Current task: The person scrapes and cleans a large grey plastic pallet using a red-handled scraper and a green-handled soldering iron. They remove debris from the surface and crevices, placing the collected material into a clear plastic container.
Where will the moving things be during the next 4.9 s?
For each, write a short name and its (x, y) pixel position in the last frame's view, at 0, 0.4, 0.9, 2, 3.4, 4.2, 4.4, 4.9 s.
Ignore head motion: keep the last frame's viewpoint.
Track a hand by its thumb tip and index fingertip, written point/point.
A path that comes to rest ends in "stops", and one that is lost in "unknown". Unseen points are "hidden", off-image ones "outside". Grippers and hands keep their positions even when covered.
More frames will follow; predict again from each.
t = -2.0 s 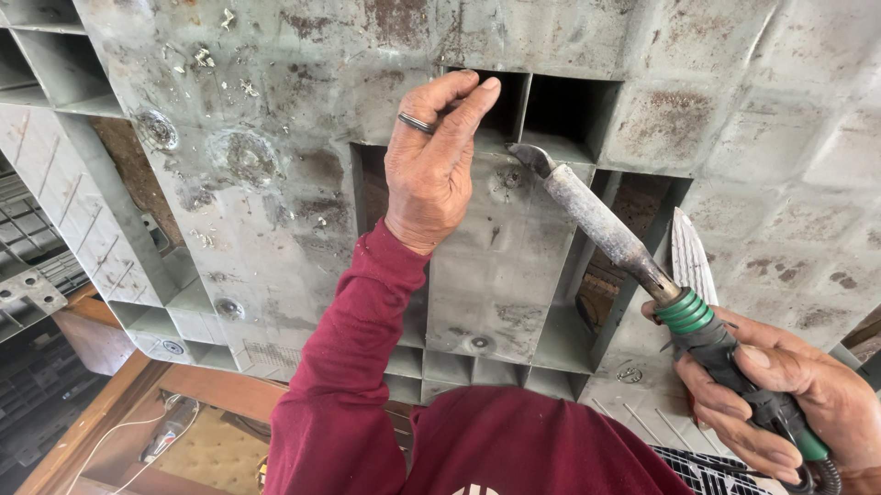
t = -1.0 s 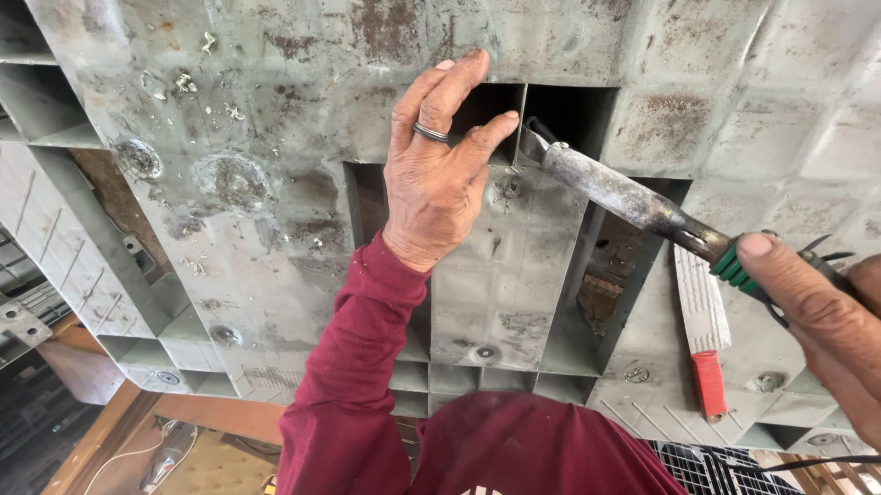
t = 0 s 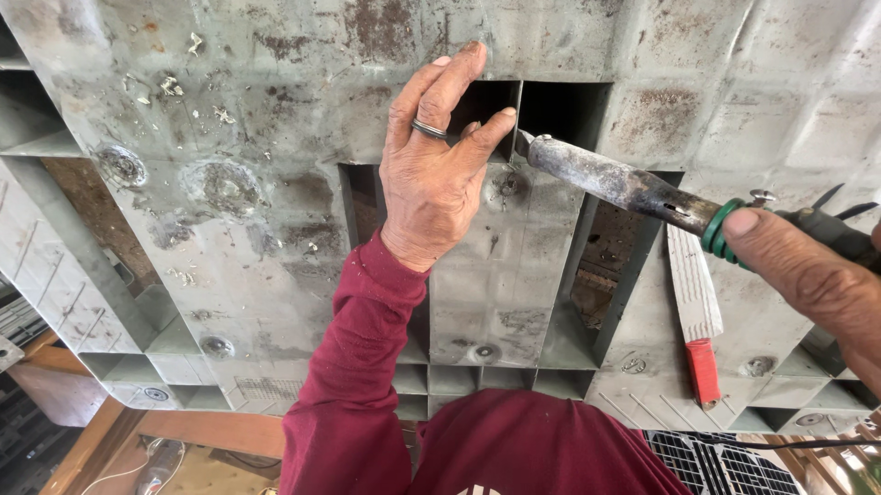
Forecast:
green-handled soldering iron: (695, 216) (696, 204) (699, 207) (692, 207) (737, 161) (692, 187) (737, 197) (702, 220)
left hand: (471, 124)/(513, 112) (470, 121)/(511, 110) (471, 121)/(511, 112) (472, 119)/(510, 109) (467, 121)/(511, 106) (457, 123)/(499, 109) (434, 117)/(460, 80) (425, 196)/(404, 157)
right hand: (732, 261)/(765, 269) (747, 271)/(782, 260) (768, 286)/(800, 254) (765, 299)/(777, 233) (810, 307)/(787, 222) (837, 285)/(756, 194) (839, 280)/(773, 189) (803, 273)/(756, 228)

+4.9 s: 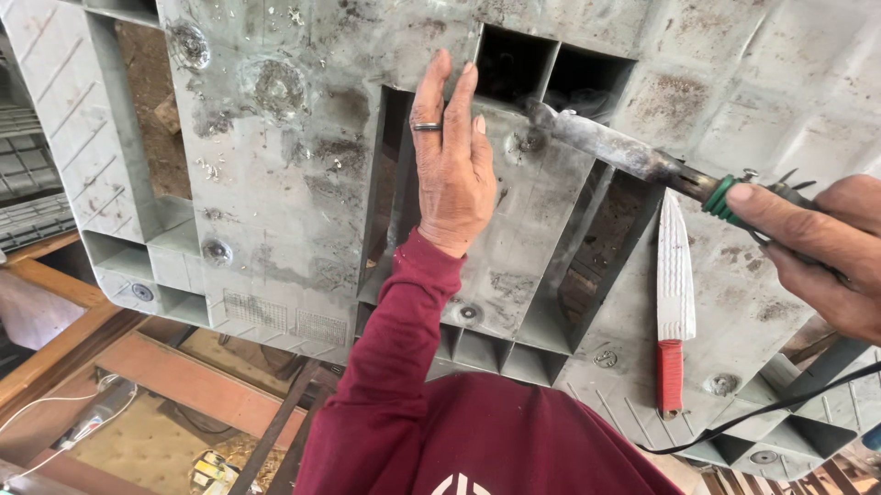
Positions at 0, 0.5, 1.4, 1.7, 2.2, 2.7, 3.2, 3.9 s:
green-handled soldering iron: (697, 186) (693, 251) (355, 134) (372, 109) (413, 98) (427, 82) (415, 73) (433, 30)
left hand: (472, 114)/(470, 62) (547, 244)/(554, 241) (286, 169)/(332, 154) (303, 133)/(338, 167) (359, 119)/(340, 188) (374, 110)/(354, 190) (363, 94)/(339, 184) (378, 47)/(318, 152)
right hand: (772, 241)/(741, 188) (686, 361)/(730, 279) (531, 174)/(552, 144) (533, 171)/(559, 134) (537, 162)/(561, 119) (534, 160)/(559, 114) (533, 165)/(557, 120) (543, 157)/(565, 112)

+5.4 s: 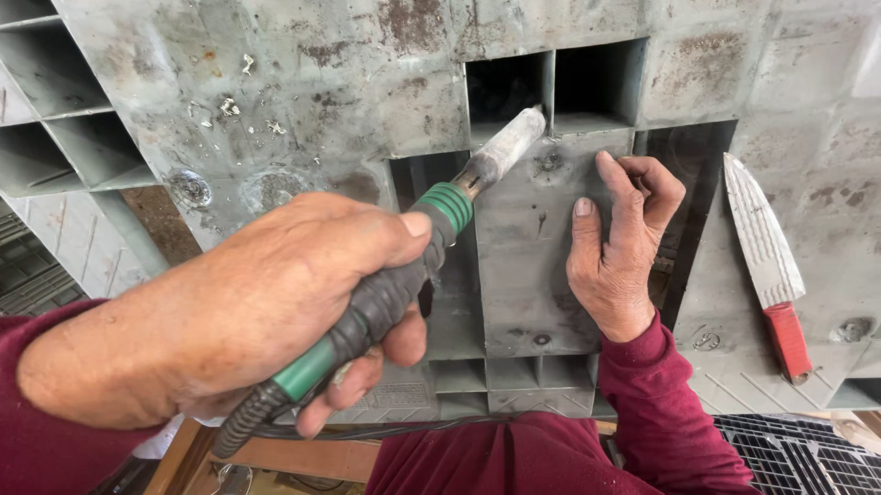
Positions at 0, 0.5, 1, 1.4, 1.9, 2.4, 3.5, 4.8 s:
green-handled soldering iron: (461, 190) (407, 232) (407, 234) (409, 232) (419, 229) (406, 227) (666, 213) (656, 211)
left hand: (421, 225)/(393, 354) (384, 330)/(389, 287) (360, 306)/(362, 224) (342, 291)/(369, 221) (353, 287)/(375, 215) (350, 291)/(360, 222) (532, 123)/(531, 107) (560, 186)/(501, 102)
right hand: (588, 201)/(602, 158) (589, 207)/(604, 163) (601, 200)/(626, 165) (599, 194)/(624, 160) (602, 194)/(628, 159) (605, 193)/(634, 155) (604, 282)/(610, 246) (600, 276)/(609, 248)

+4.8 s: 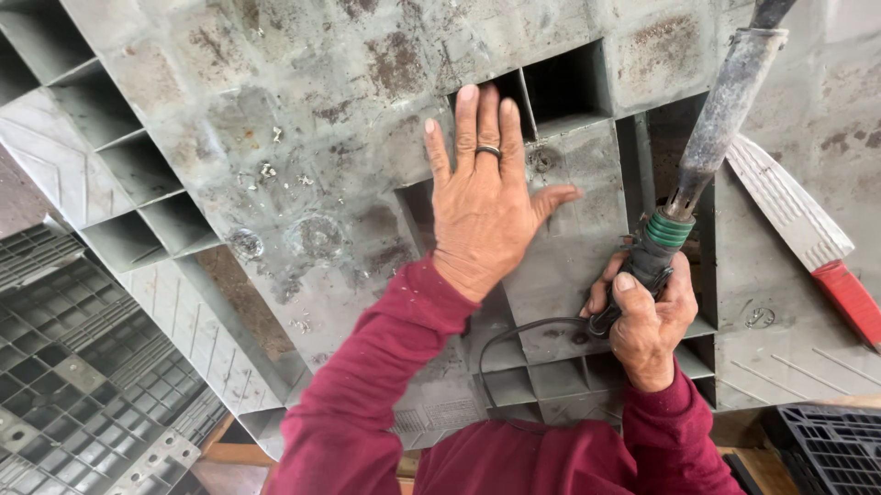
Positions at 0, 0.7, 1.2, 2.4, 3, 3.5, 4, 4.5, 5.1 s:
green-handled soldering iron: (680, 205) (676, 223) (771, 286) outside outside outside outside outside outside
left hand: (574, 186)/(508, 108) (534, 173)/(514, 134) (706, 348)/(686, 354) outside outside outside outside outside outside
right hand: (624, 275)/(633, 246) (629, 296)/(632, 264) (730, 359)/(735, 342) outside outside outside outside outside outside

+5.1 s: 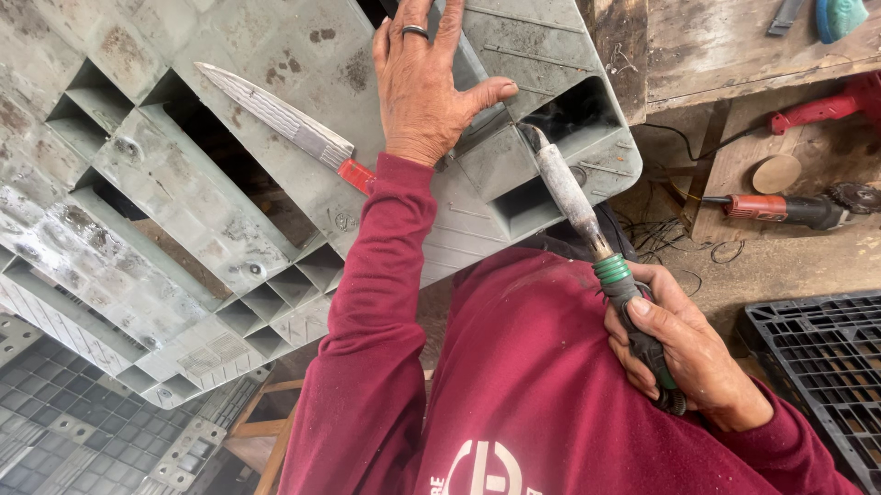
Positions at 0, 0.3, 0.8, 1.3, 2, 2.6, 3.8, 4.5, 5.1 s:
green-handled soldering iron: (602, 250) (598, 251) (599, 252) (601, 253) (598, 253) (620, 263) (636, 255) (668, 212) (384, 99)
left hand: (514, 90)/outside (516, 92)/outside (519, 90)/outside (519, 86)/outside (522, 83)/outside (495, 58)/(460, 1) (470, 41)/outside (359, 43)/(338, 13) (451, 180)/(433, 141)
right hand: (641, 297)/(611, 273) (634, 299)/(606, 277) (638, 298)/(608, 276) (640, 299)/(608, 277) (631, 298)/(603, 277) (638, 319)/(642, 263) (654, 328)/(658, 261) (686, 256)/(706, 220) (438, 218)/(439, 157)

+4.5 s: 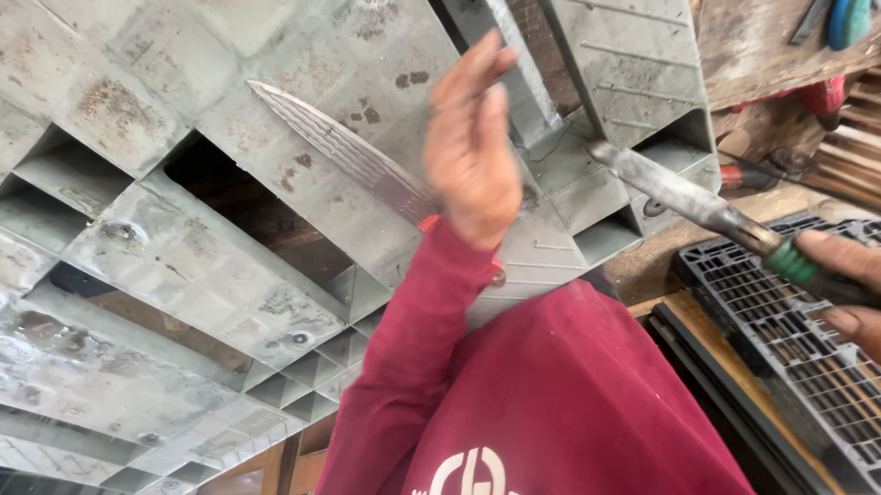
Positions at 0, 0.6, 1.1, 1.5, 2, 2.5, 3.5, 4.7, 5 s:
green-handled soldering iron: (764, 243) (554, 176) (543, 269) (523, 254) (524, 252) (524, 247) (532, 255) stops
left hand: (498, 104)/(488, 73) (643, 262)/(602, 215) (553, 362)/(504, 307) (505, 340)/(478, 277) (500, 328)/(482, 273) (508, 325)/(479, 275) (513, 329)/(506, 303) stops
right hand: (804, 290)/(797, 248) (588, 287)/(640, 243) (724, 2)/outside (706, 8)/outside (699, 4)/outside (694, 4)/outside (693, 3)/outside stops

